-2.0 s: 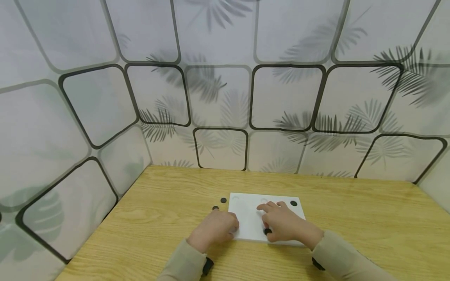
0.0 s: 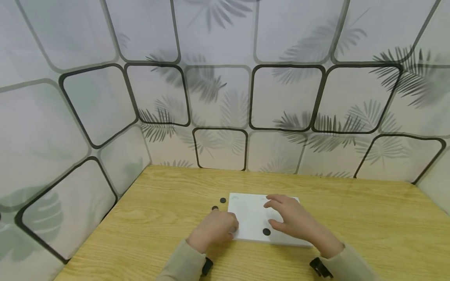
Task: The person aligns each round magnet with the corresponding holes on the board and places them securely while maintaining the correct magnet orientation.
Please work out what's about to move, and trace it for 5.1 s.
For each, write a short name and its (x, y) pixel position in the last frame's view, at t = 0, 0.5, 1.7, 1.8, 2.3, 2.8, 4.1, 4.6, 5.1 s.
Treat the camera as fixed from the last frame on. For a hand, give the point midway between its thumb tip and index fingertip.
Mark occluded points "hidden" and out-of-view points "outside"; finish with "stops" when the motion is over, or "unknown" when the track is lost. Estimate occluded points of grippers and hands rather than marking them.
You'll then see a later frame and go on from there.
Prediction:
right hand: (266, 214) (270, 212) (291, 217) (291, 218) (293, 224) (293, 230) (300, 238) stops

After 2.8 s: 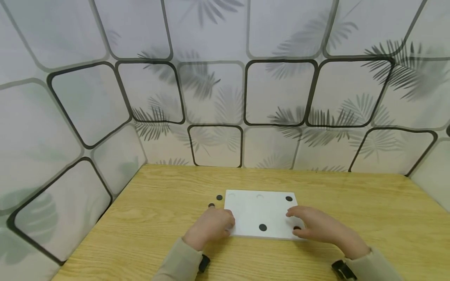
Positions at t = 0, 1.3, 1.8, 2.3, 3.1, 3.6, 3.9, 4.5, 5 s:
left hand: (230, 232) (230, 231) (230, 228) (230, 229) (213, 209) (213, 217) (214, 217) (211, 222) (211, 224)
right hand: (289, 225) (295, 232) stops

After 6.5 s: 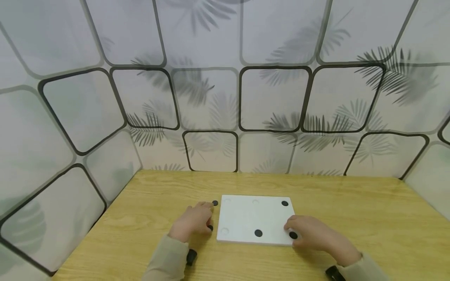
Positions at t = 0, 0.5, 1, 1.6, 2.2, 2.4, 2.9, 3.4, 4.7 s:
round black magnet: (210, 228) (210, 228) (210, 226) (215, 219) (228, 214) (234, 212) (246, 204) (255, 200) (257, 201)
left hand: (207, 228) (206, 229) (207, 229) (212, 222) (226, 217) (230, 214) (243, 206) (252, 203) (255, 201)

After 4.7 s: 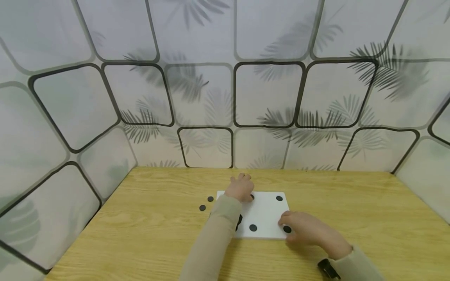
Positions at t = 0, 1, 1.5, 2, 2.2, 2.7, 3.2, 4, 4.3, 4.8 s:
left hand: (250, 197) (249, 196) (237, 193) (215, 195) (210, 198) (203, 205) stops

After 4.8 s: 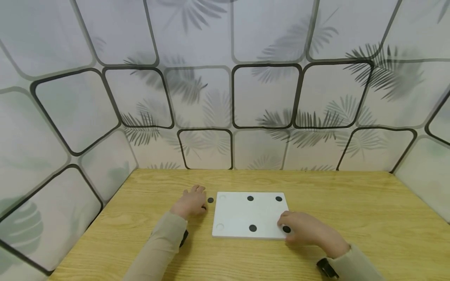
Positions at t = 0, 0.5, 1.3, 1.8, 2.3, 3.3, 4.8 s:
round black magnet: (204, 208) (205, 208) (217, 212) (219, 219) (221, 226) stops
left hand: (203, 209) (205, 210) (215, 216) (217, 222) (217, 227) (217, 228) (213, 206)

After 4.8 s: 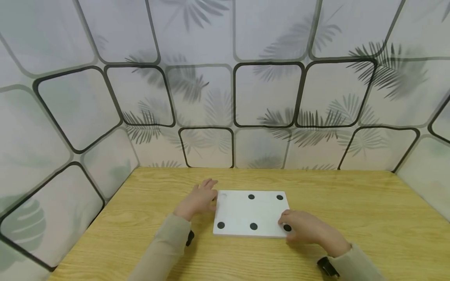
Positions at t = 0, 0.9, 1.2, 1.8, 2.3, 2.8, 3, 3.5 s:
round black magnet: hidden (211, 198) (212, 197) (212, 199) (216, 196) (221, 195) stops
left hand: (214, 205) (211, 200) (211, 200) (210, 201) (214, 199) (220, 196) (222, 195) (224, 194)

